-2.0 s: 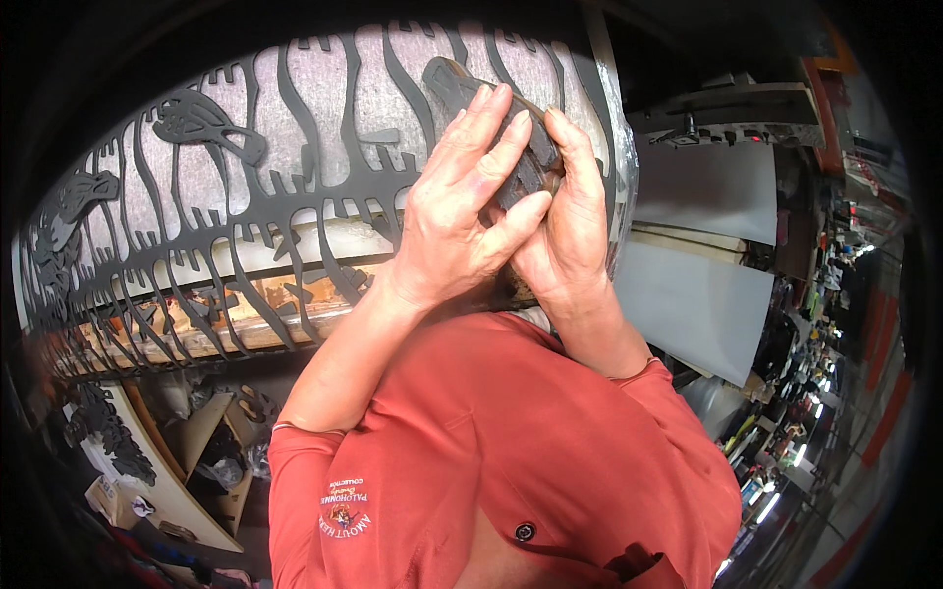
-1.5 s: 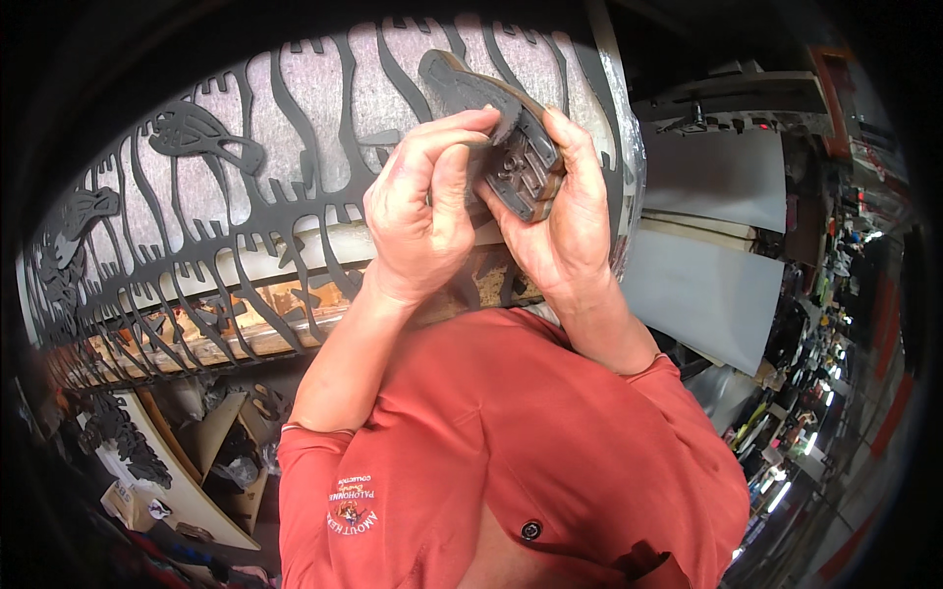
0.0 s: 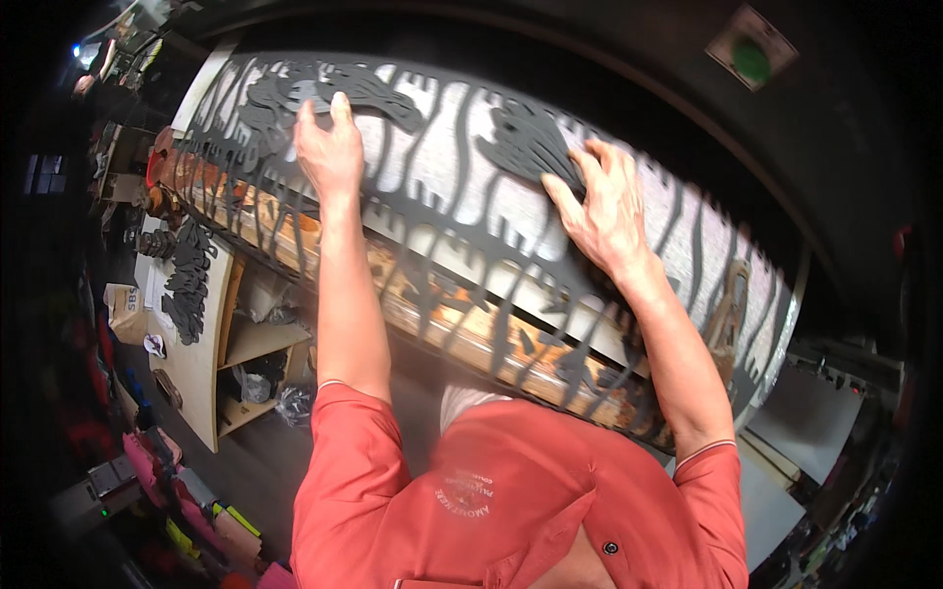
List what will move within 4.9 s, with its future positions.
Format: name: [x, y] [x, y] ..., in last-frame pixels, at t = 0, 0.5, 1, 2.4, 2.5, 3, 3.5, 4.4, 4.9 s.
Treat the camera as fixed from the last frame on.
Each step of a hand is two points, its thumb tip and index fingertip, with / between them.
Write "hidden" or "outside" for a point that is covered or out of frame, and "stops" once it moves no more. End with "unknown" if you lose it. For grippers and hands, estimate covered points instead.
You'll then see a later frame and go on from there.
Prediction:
small stack of black cut-out pieces: [525, 143] [465, 79] [418, 77] [423, 51] [438, 47] [396, 51] [333, 118] [202, 317] hidden
large bunch of black cut-out pieces: [302, 97] [315, 86] [318, 68] [300, 66] [308, 72] [306, 112] [280, 145] [190, 318] [185, 331]
left hand: [339, 94]/[306, 102] [304, 97]/[263, 101] [320, 85]/[308, 77] [330, 84]/[342, 78] [339, 94]/[349, 91] [320, 130]/[358, 108] [299, 156]/[313, 144] [198, 314]/[188, 339] [191, 260]/[182, 264]
right hand: [554, 181]/[577, 151] [448, 108]/[466, 79] [392, 102]/[414, 78] [369, 99]/[384, 62] [380, 93]/[387, 70] [372, 139]/[375, 89] [343, 207]/[309, 166] [438, 144]/[441, 124] [371, 164]/[369, 143]

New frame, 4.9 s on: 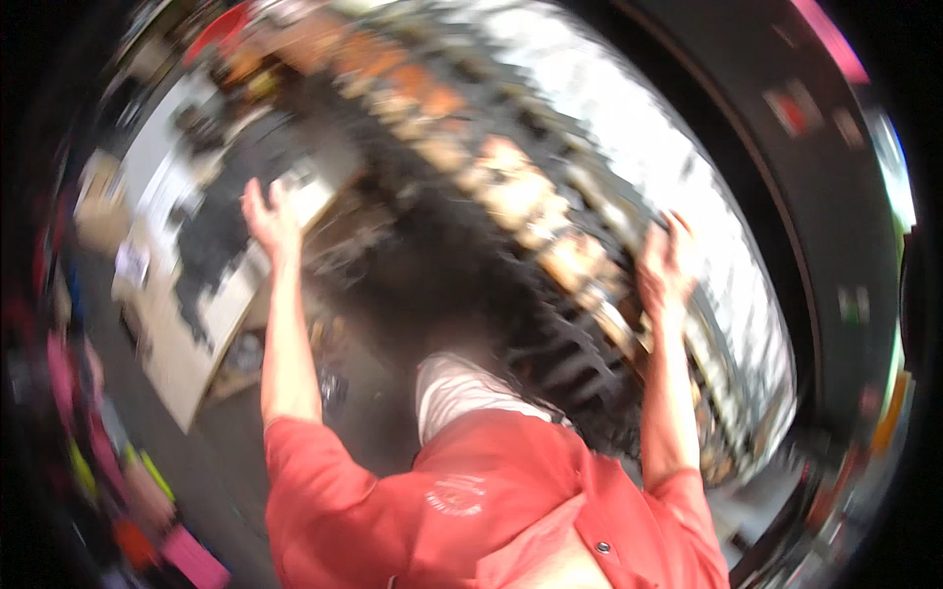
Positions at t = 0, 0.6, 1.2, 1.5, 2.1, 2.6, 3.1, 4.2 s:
metal cutting die: hidden [790, 407] [791, 417] [793, 368] [736, 267] [735, 267] [729, 270] [553, 15]
large black sheet with cut-outs: [597, 177] [597, 177] [643, 286] [625, 296] [615, 229] [608, 175] [593, 160] [547, 37]
left hand: [274, 179]/[249, 177] [721, 354]/[733, 322] [711, 377]/[704, 363] [691, 429]/[689, 416] [617, 231]/[616, 219] [531, 135]/[518, 140] [498, 177]/[497, 180] [451, 29]/[451, 16]
right hand: [657, 232]/[664, 214] [760, 401]/[775, 408] [767, 415]/[777, 415] [763, 369]/[780, 356] [722, 282]/[741, 272] [721, 291]/[740, 281] [712, 309]/[735, 296] [553, 81]/[582, 52]

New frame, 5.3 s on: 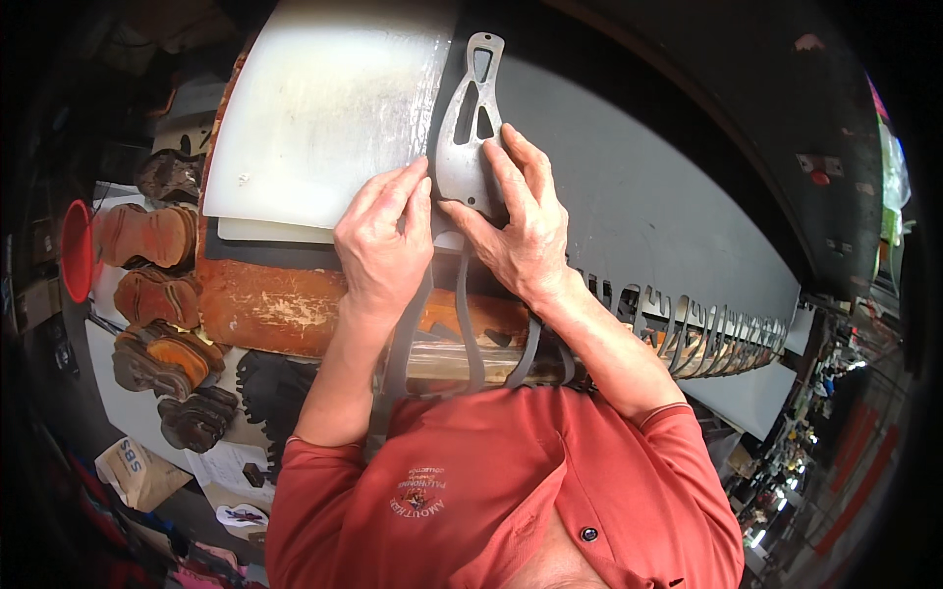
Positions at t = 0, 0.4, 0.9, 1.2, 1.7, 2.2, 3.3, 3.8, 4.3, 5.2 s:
metal cutting die: [471, 125] [467, 117] [429, 86] hidden hidden hidden [416, 137] [528, 150] [518, 224] [545, 216]
sliding press table with white cutting board: [449, 250] [449, 250] [457, 165] [453, 124] [424, 131] [424, 131] [332, 291] [441, 292] stops
black cut-out piece: hidden hidden hidden hidden hidden hidden hidden [511, 164] [469, 208] [230, 327]
left hand: [422, 187]/[421, 160] [416, 176]/[418, 150] [456, 258]/[448, 258] [463, 206]/[456, 205] [536, 184]/[527, 171] [515, 178]/[504, 168] [380, 261]/[370, 227] [398, 253]/[382, 211] [503, 273]/[493, 227] [169, 323]/[176, 309]
right hand: [455, 209]/[494, 142] [448, 192]/[490, 123] [551, 162]/[556, 154] [575, 51]/[577, 24] [575, 152]/[577, 170] [559, 156]/[563, 165] [391, 219]/[393, 174] [567, 159]/[533, 102] [548, 236]/[520, 180] [528, 281]/[551, 218]

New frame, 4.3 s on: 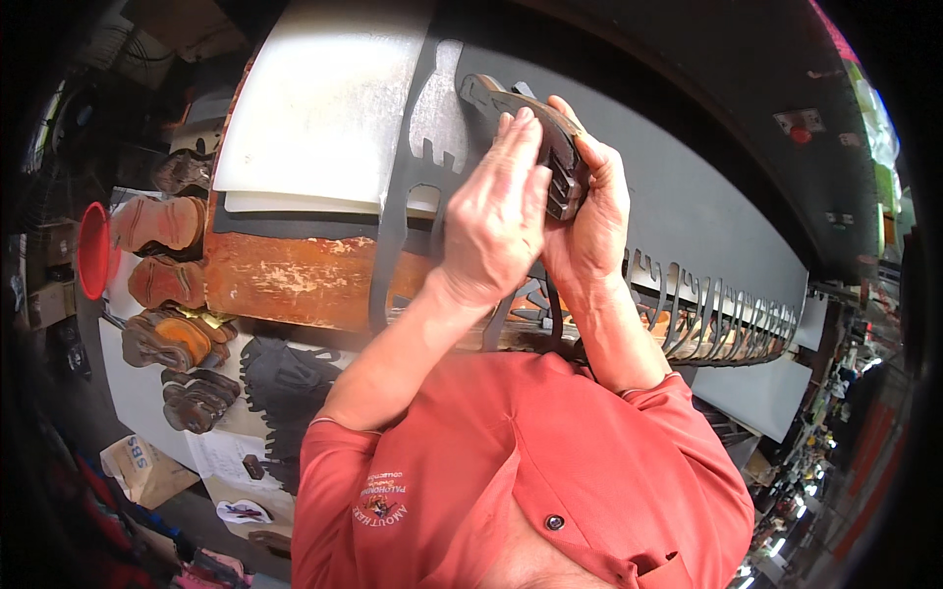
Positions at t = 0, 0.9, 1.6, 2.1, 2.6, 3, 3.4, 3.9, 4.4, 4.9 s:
metal cutting die: [551, 147] [572, 160] [615, 153] [573, 144] [506, 116] [498, 107] stops
sliding press table with white cutting board: [435, 228] [435, 228] [435, 228] [435, 228] [435, 228] [435, 228] [435, 228] [475, 222] [472, 228] [469, 246]
black cut-out piece: [508, 112] [243, 282] hidden hidden hidden hidden hidden hidden hidden hidden
left hand: [546, 170]/[533, 123] [179, 269]/[188, 259] [526, 112]/[518, 64] [466, 230]/[466, 196] [501, 200]/[485, 139] [499, 185]/[482, 131] [475, 271]/[465, 232] [479, 276]/[470, 279] [470, 257]/[461, 261] [499, 276]/[488, 254]
right hand: [586, 134]/[551, 100] [564, 217]/[581, 151] [599, 190]/[630, 149] [607, 175]/[581, 119] [539, 103]/[549, 66] [537, 99]/[519, 68] [512, 197]/[539, 119] [533, 165]/[550, 136] [557, 195]/[560, 179] [547, 243]/[548, 238]

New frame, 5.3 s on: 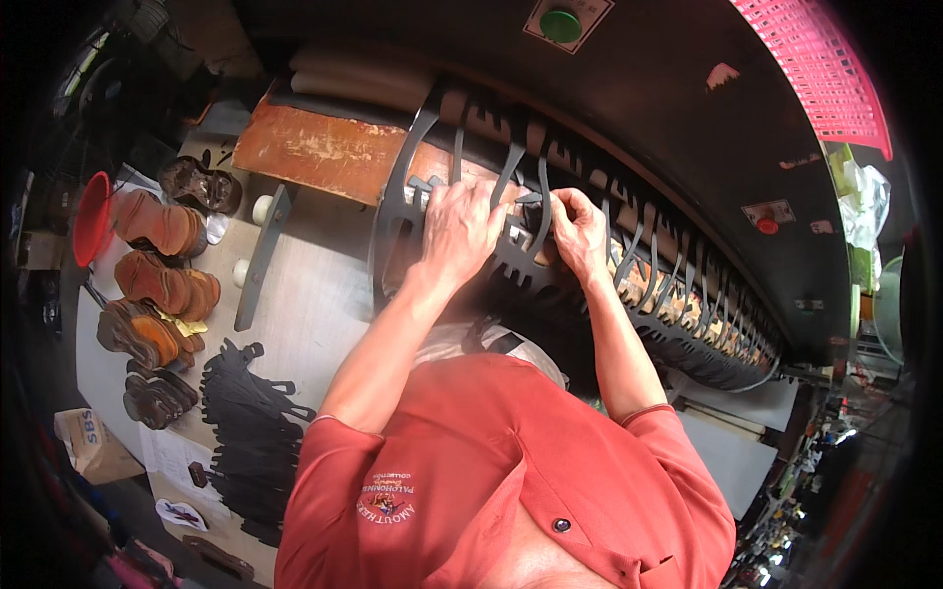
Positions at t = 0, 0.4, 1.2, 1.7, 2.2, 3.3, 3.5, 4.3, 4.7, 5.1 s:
metal cutting die: [504, 99] [504, 99] [549, 99] [560, 100] [561, 101] [573, 122] [600, 103] [537, 107] [540, 98] [546, 103]
sliding press table with white cutting board: [486, 133] [483, 135] [487, 143] [487, 143] [487, 143] [487, 143] [487, 143] [487, 143] [487, 143] [495, 154]
black cut-out piece: hidden hidden hidden [557, 62] [540, 64] [277, 171] [235, 312] hidden hidden hidden
left hand: [503, 207]/[500, 183] [495, 227]/[482, 214] [483, 90]/[476, 79] [560, 52]/[569, 52] [523, 47]/[530, 57] [238, 152]/[243, 157] [200, 290]/[202, 299] [528, 152]/[518, 107] [533, 145]/[526, 100] [498, 217]/[498, 208]
right hand: [547, 198]/[546, 200] [549, 100]/[556, 99] [538, 97]/[581, 43] [528, 117]/[580, 53] [529, 122]/[582, 55] [544, 146]/[612, 91] [578, 129]/[635, 66] [543, 167]/[550, 114] [545, 154]/[554, 106] [568, 161]/[581, 138]

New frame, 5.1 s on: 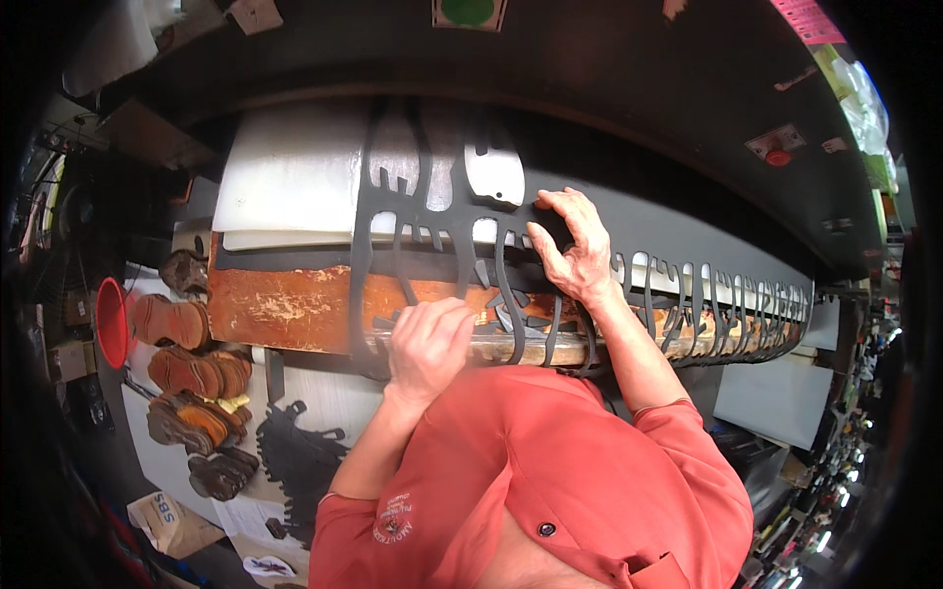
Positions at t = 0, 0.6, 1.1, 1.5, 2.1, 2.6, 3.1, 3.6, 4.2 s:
metal cutting die: [494, 162] hidden hidden hidden [483, 163] [497, 134] [560, 160] [561, 174] [593, 180]
sliding press table with white cutting board: [449, 247] [440, 227] [455, 250] [462, 247] [454, 245] [465, 241] stops
black cut-out piece: hidden hidden hidden hidden hidden hidden [545, 161] [497, 163] [245, 298]
left hand: [467, 318]/[463, 313] [445, 289]/[443, 291] [523, 313]/[520, 302] [520, 315]/[518, 304] [507, 309]/[511, 300] [450, 207]/[455, 180] [591, 214]/[524, 143] [454, 159]/[477, 161] [193, 287]/[202, 277]
right hand: [535, 226]/[543, 197] [460, 217]/[465, 185] [538, 283]/[544, 280] [544, 288]/[548, 284] [481, 198]/[490, 149] [505, 147]/[495, 116] [580, 142]/[552, 127] [589, 151]/[553, 135] [641, 210]/[601, 153]

